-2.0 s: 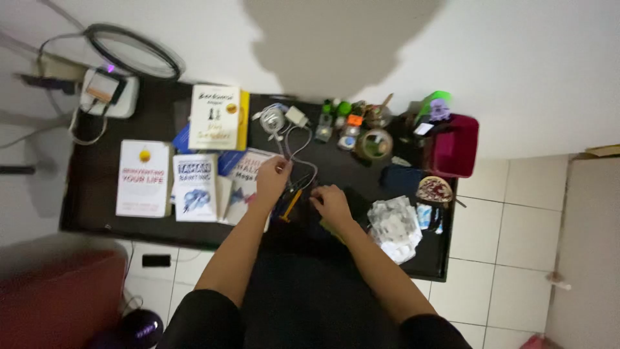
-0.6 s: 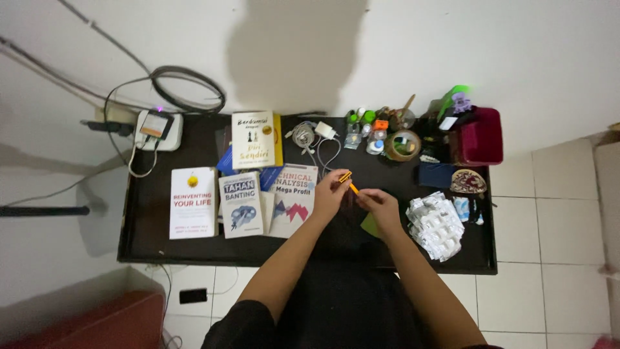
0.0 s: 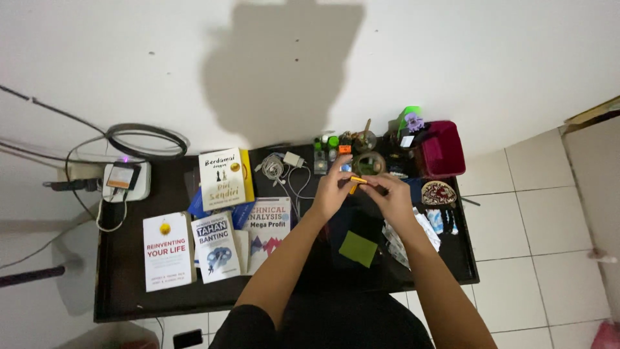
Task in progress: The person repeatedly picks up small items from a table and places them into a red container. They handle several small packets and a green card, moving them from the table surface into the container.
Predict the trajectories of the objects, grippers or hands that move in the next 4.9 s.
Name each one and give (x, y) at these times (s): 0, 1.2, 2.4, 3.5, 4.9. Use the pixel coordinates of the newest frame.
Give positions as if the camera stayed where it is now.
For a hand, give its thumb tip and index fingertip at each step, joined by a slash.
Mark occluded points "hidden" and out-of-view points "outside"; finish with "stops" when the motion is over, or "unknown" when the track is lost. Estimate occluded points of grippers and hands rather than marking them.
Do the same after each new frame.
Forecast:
yellow disposable razor: (357, 181) (373, 130) (370, 131) (373, 136) (363, 137)
left hand: (355, 179)/(349, 154) (359, 139)/(353, 129) (357, 144)/(353, 139) (356, 148)/(353, 146) (349, 148)/(345, 148)
right hand: (360, 187)/(361, 179) (378, 132)/(377, 131) (377, 132)/(375, 131) (381, 137)/(378, 136) (374, 137)/(379, 134)

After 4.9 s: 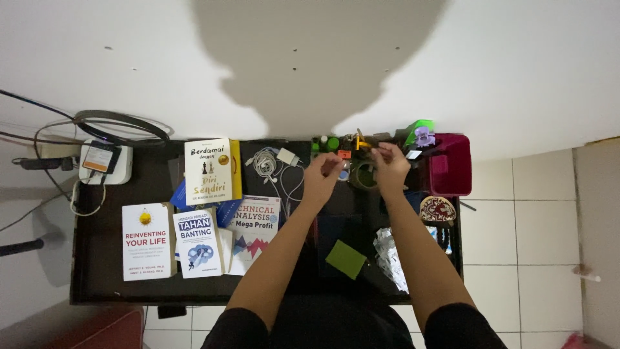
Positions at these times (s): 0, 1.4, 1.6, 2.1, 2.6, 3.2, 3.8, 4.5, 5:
thin dark pen: hidden (299, 248) (305, 252) (339, 214) (380, 160) hidden hidden hidden hidden
left hand: (344, 161)/(340, 159) (294, 249)/(291, 240) (305, 240)/(301, 232) (331, 202)/(329, 189) (376, 163)/(378, 154) (363, 139)/(363, 134) (361, 140)/(362, 144) (348, 149)/(356, 134) (355, 146)/(361, 130)
right hand: (373, 148)/(379, 145) (298, 264)/(309, 263) (301, 266)/(310, 270) (349, 224)/(354, 221) (379, 163)/(382, 157) (374, 157)/(369, 131) (366, 155)/(365, 134) (362, 157)/(359, 132) (367, 171)/(365, 151)

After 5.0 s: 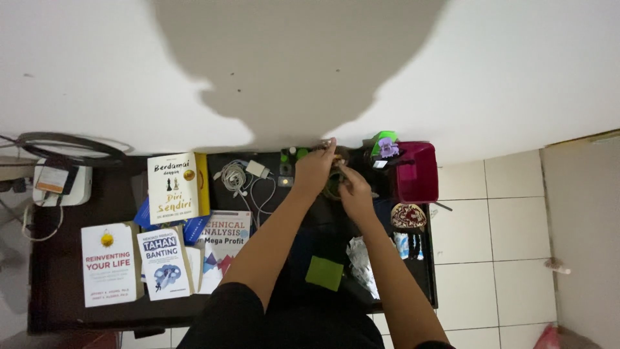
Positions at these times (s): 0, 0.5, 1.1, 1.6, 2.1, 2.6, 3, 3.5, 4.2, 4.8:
dark pen: hidden hidden hidden (285, 260) (315, 219) (332, 160) (333, 154) hidden hidden hidden
left hand: (330, 157)/(334, 140) (267, 222)/(263, 215) (250, 265)/(249, 257) (273, 265)/(281, 251) (316, 219)/(320, 209) (331, 164)/(330, 156) (331, 154)/(331, 152) (328, 147)/(331, 142) (324, 143)/(333, 142) (328, 155)/(329, 147)
right hand: (342, 182)/(340, 162) (293, 236)/(296, 235) (267, 278)/(275, 270) (288, 266)/(290, 257) (312, 231)/(316, 224) (336, 179)/(334, 164) (342, 164)/(336, 148) (338, 162)/(334, 143) (331, 169)/(334, 145) (328, 172)/(328, 145)

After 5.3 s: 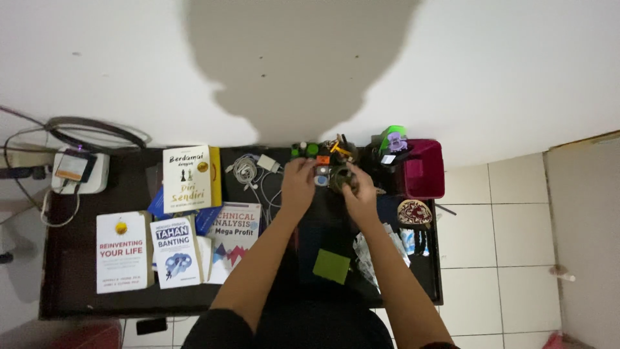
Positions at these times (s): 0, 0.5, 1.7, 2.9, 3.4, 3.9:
black pen: hidden (267, 230) (296, 225) (356, 147) hidden hidden
left hand: (311, 172)/(316, 162) (264, 237)/(262, 229) (291, 239)/(285, 222) (352, 171)/(354, 134) (355, 162)/(356, 132) (354, 157)/(356, 127)
right hand: (346, 183)/(349, 163) (281, 241)/(276, 233) (306, 219)/(313, 208) (368, 158)/(364, 140) (371, 142)/(358, 128) (365, 141)/(355, 136)

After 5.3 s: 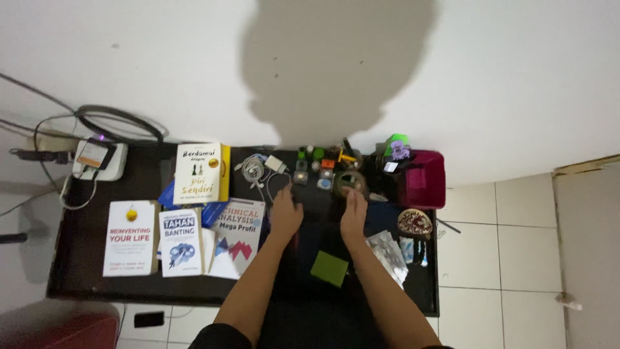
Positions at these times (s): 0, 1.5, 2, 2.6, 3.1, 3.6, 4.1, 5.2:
black marker pen: hidden (263, 226) (281, 221) (312, 213) (340, 184) (351, 155) (347, 148) (340, 148)
left hand: (299, 203)/(290, 184) (265, 255)/(267, 245) (284, 234)/(287, 231) (305, 223)/(308, 214) (332, 197)/(339, 175) (342, 164)/(350, 147) (342, 165)/(347, 143) (334, 178)/(335, 150)
right hand: (352, 190)/(350, 183) (291, 265)/(297, 249) (290, 240)/(291, 224) (310, 225)/(311, 215) (344, 204)/(343, 186) (359, 164)/(356, 148) (354, 158)/(352, 143) (347, 167)/(349, 153)

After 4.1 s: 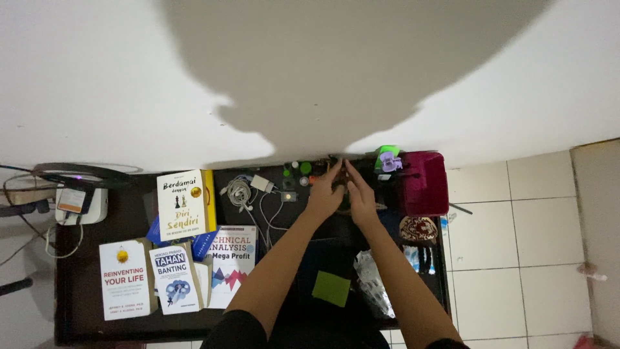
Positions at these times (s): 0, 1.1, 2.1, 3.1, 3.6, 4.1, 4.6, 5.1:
dark red pencil: hidden hidden (302, 236) (306, 267) (311, 251) (338, 232) (348, 187) (348, 173)
left hand: (340, 184)/(342, 158) (332, 198)/(330, 168) (277, 266)/(279, 261) (289, 298)/(292, 277) (303, 265)/(306, 252) (330, 244)/(336, 231) (345, 212)/(346, 182) (345, 194)/(347, 166)
right hand: (351, 178)/(347, 160) (344, 187)/(345, 170) (298, 250)/(304, 231) (307, 258)/(305, 258) (312, 268)/(315, 250) (338, 260)/(342, 234) (352, 212)/(353, 190) (359, 186)/(352, 171)

